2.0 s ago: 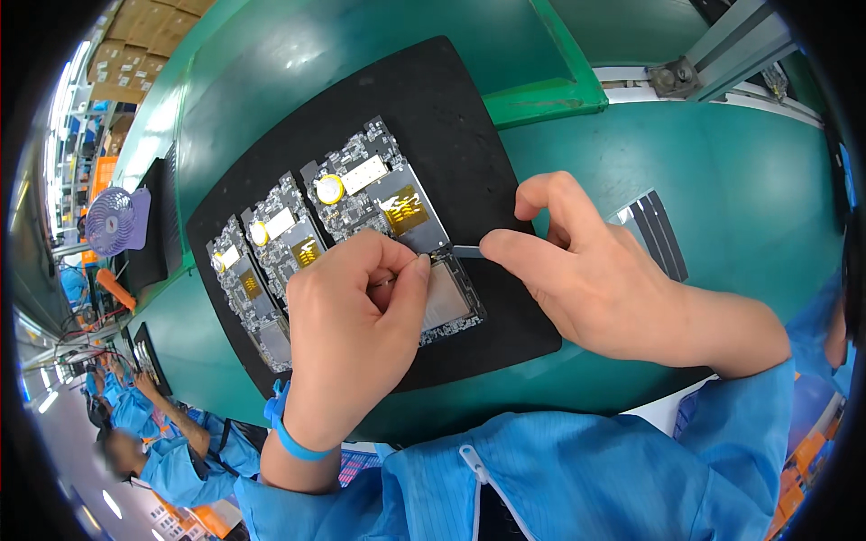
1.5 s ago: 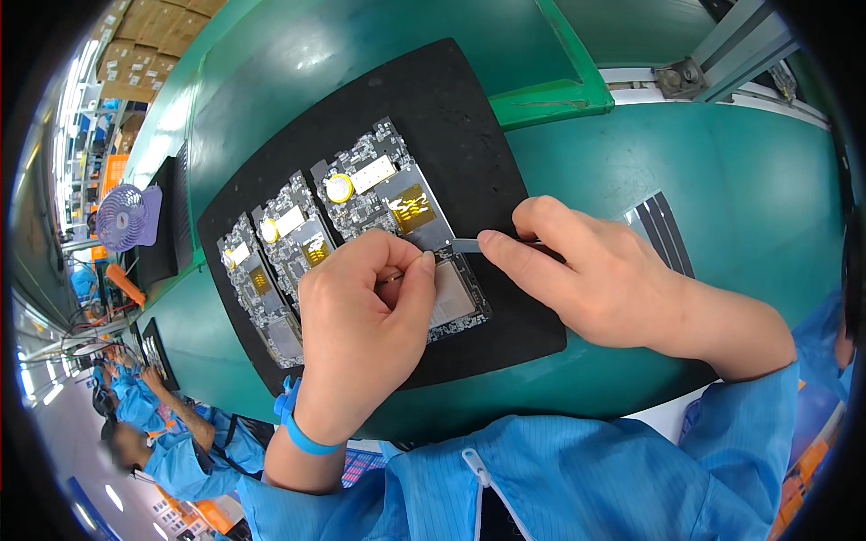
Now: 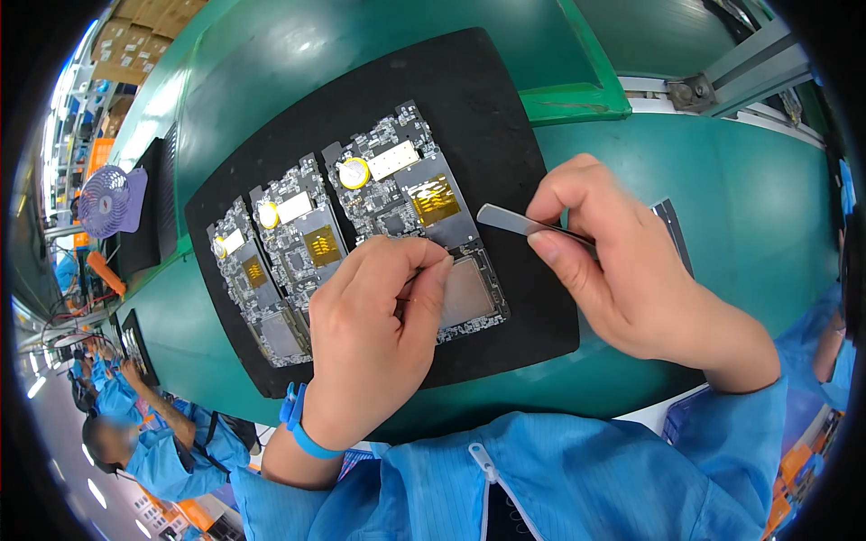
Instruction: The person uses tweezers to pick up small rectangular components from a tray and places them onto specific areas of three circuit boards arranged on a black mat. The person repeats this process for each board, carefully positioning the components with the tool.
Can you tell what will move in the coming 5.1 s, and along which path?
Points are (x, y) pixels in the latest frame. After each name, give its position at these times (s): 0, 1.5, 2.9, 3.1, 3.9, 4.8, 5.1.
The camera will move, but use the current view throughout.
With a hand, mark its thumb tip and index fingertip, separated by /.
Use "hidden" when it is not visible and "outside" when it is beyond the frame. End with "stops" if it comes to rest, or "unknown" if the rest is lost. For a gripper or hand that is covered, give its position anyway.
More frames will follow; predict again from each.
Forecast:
metal tweezers: (525, 226) (488, 247) (485, 249) (485, 249) (479, 251) (477, 253) (484, 253)
right hand: (534, 246)/(537, 215) (543, 270)/(519, 236) (537, 269)/(515, 237) (535, 270)/(517, 244) (535, 276)/(531, 252) (538, 279)/(538, 261) (537, 284)/(530, 257)

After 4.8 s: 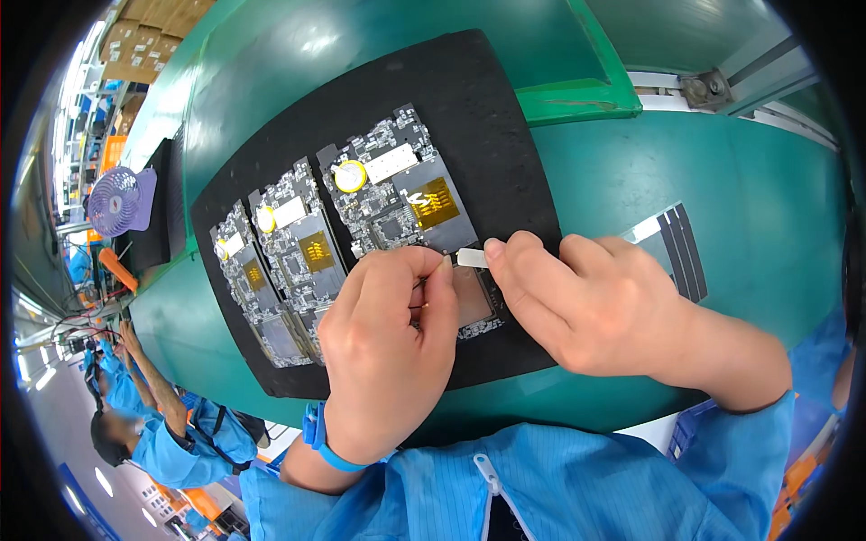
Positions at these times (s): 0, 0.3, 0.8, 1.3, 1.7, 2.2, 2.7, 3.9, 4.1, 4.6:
metal tweezers: (478, 258) (485, 258) (521, 241) (456, 248) (466, 263) (389, 355) (394, 315) (414, 294) (412, 290) (403, 298)
thin black cable with gold connector: (449, 257) (458, 255) (425, 284) (420, 277) (418, 293) (364, 352) (355, 342) (350, 300) (351, 296) (360, 296)
left hand: (433, 273)/(429, 271) (440, 274)/(438, 270) (408, 290)/(401, 288) (406, 286)/(392, 277) (402, 313)/(394, 306) (348, 368)/(366, 348) (342, 352)/(337, 343) (336, 316)/(328, 293) (339, 302)/(332, 291) (350, 308)/(338, 293)
right hand: (541, 286)/(542, 268) (540, 291)/(533, 263) (535, 265)/(524, 235) (446, 277)/(442, 258) (446, 279)/(443, 259) (366, 390)/(354, 353) (365, 343)/(369, 327) (473, 316)/(431, 284) (470, 312)/(423, 279) (457, 327)/(413, 289)

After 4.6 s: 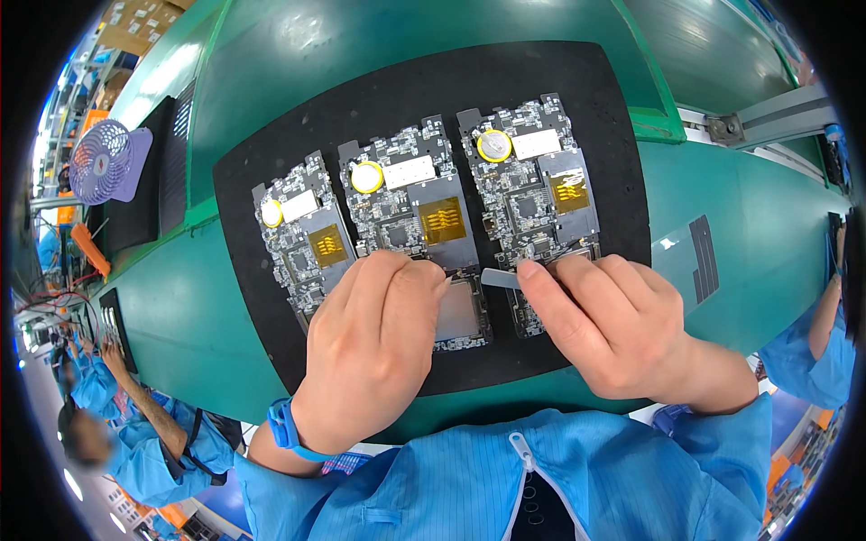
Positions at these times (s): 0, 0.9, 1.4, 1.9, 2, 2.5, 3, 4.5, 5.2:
metal tweezers: (506, 280) (491, 279) (486, 278) (483, 278) (484, 278) (490, 277) (622, 237) (717, 93) (583, 316)
black foam mat with three circuit boards: hidden hidden hidden hidden hidden hidden hidden (460, 208) (488, 284)
thin black cable with gold connector: (451, 279) (454, 274) (453, 274) (457, 272) (458, 272) (461, 273) (363, 280) (231, 245) (510, 346)
left hand: (431, 293)/(429, 274) (429, 294)/(429, 279) (432, 285)/(433, 280) (435, 289)/(437, 278) (436, 287)/(438, 278) (436, 289)/(439, 277) (328, 298)/(319, 292) (222, 251)/(235, 251) (489, 360)/(490, 353)
right hand: (554, 309)/(531, 269) (544, 303)/(519, 269) (535, 301)/(520, 269) (535, 299)/(518, 268) (536, 299)/(519, 268) (547, 301)/(523, 265) (616, 253)/(629, 198) (663, 108)/(653, 93) (607, 323)/(607, 305)

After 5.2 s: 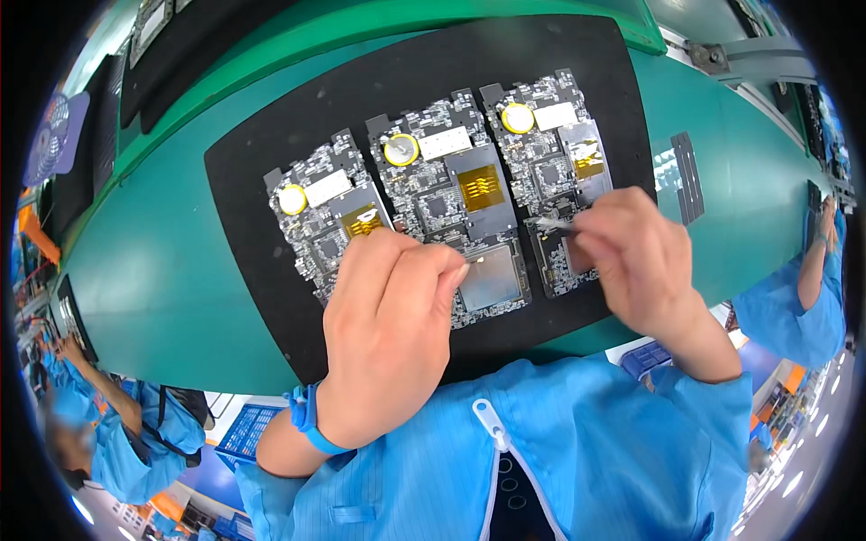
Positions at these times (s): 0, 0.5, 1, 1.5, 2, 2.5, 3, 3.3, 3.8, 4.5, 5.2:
metal tweezers: (558, 225) (529, 238) (511, 248) (513, 251) (512, 250) (518, 249) (515, 247) (500, 241) (517, 246) (542, 212) (513, 235)
thin black cable with gold connector: (471, 261) (480, 246) (473, 244) (480, 247) (482, 246) (487, 245) (485, 244) (469, 238) (490, 243) (474, 248) (476, 240)
left hand: (446, 280)/(446, 268) (455, 262)/(459, 251) (449, 264)/(453, 257) (456, 258)/(458, 258) (454, 257)/(460, 254) (464, 257)/(465, 254) (465, 257)/(466, 253) (451, 252)/(451, 249) (469, 255)/(474, 252) (450, 268)/(457, 260) (451, 259)/(450, 256)
right hand: (587, 235)/(588, 210) (572, 252)/(570, 232) (559, 257)/(553, 243) (560, 260)/(551, 241) (559, 258)/(545, 236) (567, 258)/(549, 234) (569, 260)/(547, 234) (551, 248)/(537, 231) (564, 254)/(554, 239) (584, 241)/(575, 206) (555, 248)/(549, 230)

